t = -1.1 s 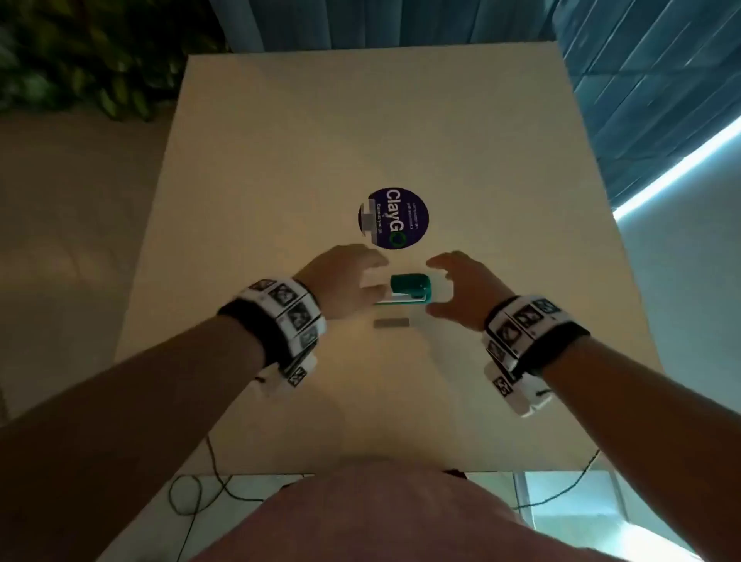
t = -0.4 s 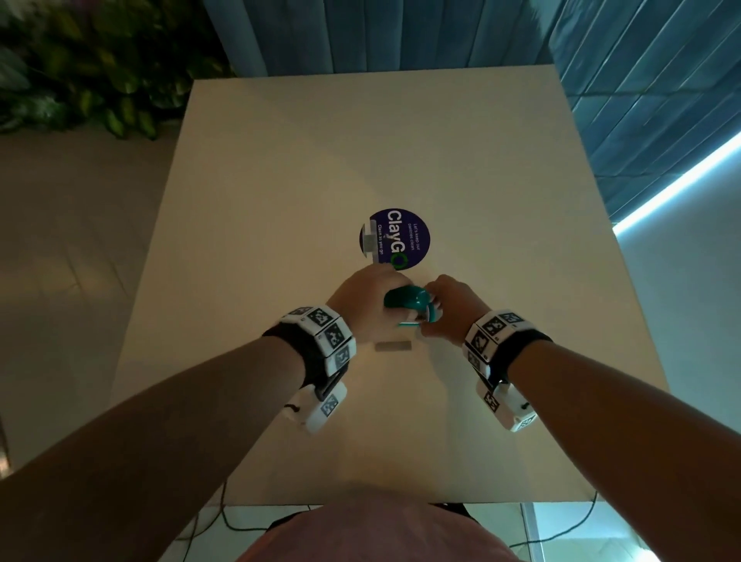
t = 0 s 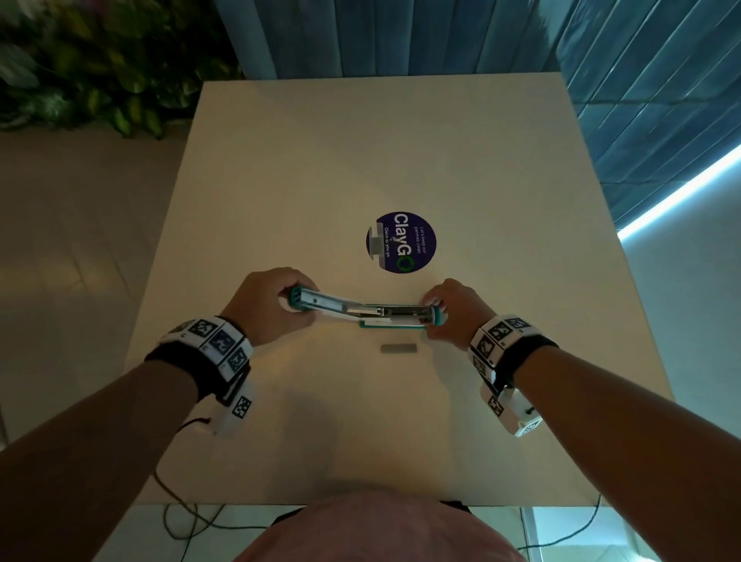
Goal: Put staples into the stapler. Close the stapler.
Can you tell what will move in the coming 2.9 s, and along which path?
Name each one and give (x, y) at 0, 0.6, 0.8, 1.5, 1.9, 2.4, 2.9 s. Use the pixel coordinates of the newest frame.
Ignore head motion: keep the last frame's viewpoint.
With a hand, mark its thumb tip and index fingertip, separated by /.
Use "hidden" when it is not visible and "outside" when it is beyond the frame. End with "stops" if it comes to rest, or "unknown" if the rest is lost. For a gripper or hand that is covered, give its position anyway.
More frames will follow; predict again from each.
teal stapler: (376, 312) (369, 313) (369, 314) (363, 313) (362, 313) (370, 311) (420, 311)
left hand: (313, 319)/(316, 295) (315, 325)/(316, 310) (316, 325)/(317, 310) (314, 325)/(318, 312) (315, 325)/(317, 311) (308, 319)/(311, 296) (415, 322)/(421, 298)
right hand: (428, 335)/(424, 307) (394, 354)/(388, 330) (394, 358)/(382, 341) (403, 305)/(397, 309) (396, 306)/(392, 313) (420, 324)/(415, 306) (421, 324)/(422, 310)

